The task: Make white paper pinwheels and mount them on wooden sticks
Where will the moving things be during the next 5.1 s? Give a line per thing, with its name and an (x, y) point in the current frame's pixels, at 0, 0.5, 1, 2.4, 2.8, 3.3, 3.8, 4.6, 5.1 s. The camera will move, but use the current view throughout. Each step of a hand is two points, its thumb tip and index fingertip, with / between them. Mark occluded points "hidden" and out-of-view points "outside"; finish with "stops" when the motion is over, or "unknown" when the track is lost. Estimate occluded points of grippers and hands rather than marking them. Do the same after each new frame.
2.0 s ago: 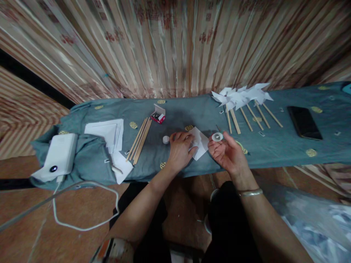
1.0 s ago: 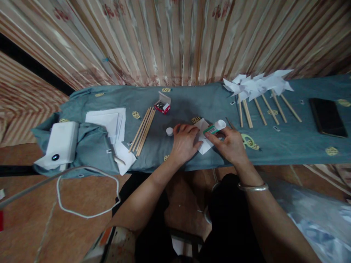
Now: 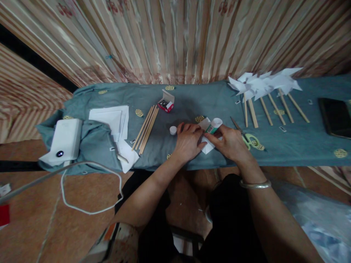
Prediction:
green and white glue stick: (212, 128) (225, 124) (223, 131) (201, 138) (175, 140) (170, 137) (170, 137) (179, 129) (184, 127)
white glue stick cap: (173, 130) (173, 130) (173, 130) (168, 125) (167, 129) (196, 141) (212, 143) (219, 144) (207, 143)
left hand: (206, 142)/(205, 134) (208, 142)/(206, 129) (220, 136)/(219, 129) (170, 130)/(171, 121) (167, 135)/(166, 126) (197, 150)/(196, 140) (215, 150)/(213, 142) (181, 133)/(185, 125) (192, 132)/(191, 123)
right hand: (205, 134)/(210, 135) (218, 123)/(219, 129) (222, 129)/(215, 130) (202, 147)/(202, 139) (176, 144)/(177, 137) (203, 150)/(199, 138) (215, 152)/(213, 140) (224, 146)/(223, 144) (214, 147)/(213, 141)

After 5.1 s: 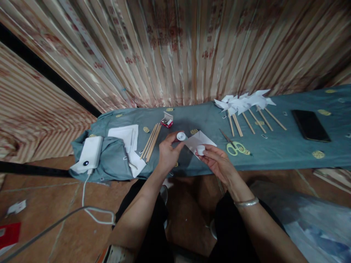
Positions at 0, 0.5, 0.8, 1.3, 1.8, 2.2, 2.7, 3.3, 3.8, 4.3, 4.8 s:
green and white glue stick: (180, 137) (184, 138) (188, 139) (190, 141) (191, 141) (192, 142) (189, 144) (170, 142) stops
white glue stick cap: (201, 150) (200, 148) (203, 146) (204, 146) (203, 146) (203, 147) (199, 150) (171, 150) stops
left hand: (186, 141)/(185, 134) (183, 137)/(182, 141) (187, 138)/(186, 140) (191, 140)/(189, 140) (194, 142)/(191, 141) (196, 144)/(192, 143) (190, 143)/(188, 144) (173, 140)/(166, 128) (196, 154)/(197, 154) stops
right hand: (202, 151)/(203, 147) (203, 151)/(204, 147) (205, 152)/(206, 144) (204, 153)/(207, 144) (204, 153)/(206, 145) (203, 153)/(204, 146) (202, 152)/(202, 148) (212, 149)/(207, 144) (212, 148)/(208, 145) (213, 154)/(204, 149) (213, 154)/(204, 151)

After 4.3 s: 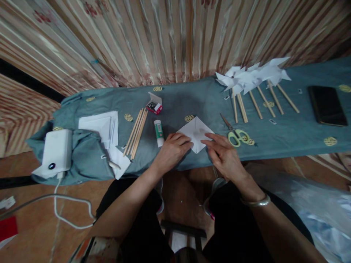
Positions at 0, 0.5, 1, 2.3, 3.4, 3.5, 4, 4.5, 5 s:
white paper square with diagonal cuts: (196, 134) (197, 133) (197, 143) (196, 143) (195, 142) stops
left hand: (190, 149)/(193, 147) (192, 148)/(194, 148) (195, 157)/(197, 155) (193, 154)/(197, 153) (193, 155)/(197, 153) (194, 156)/(196, 153) (194, 156)/(196, 153) (194, 157)/(192, 149) (195, 158)/(193, 157)
right hand: (210, 147)/(200, 142) (211, 147)/(200, 143) (207, 156)/(201, 151) (202, 151)/(201, 152) (203, 153)/(192, 147) (204, 153)/(193, 147) (209, 147)/(200, 137) (207, 151)/(202, 146) (212, 155)/(204, 151)

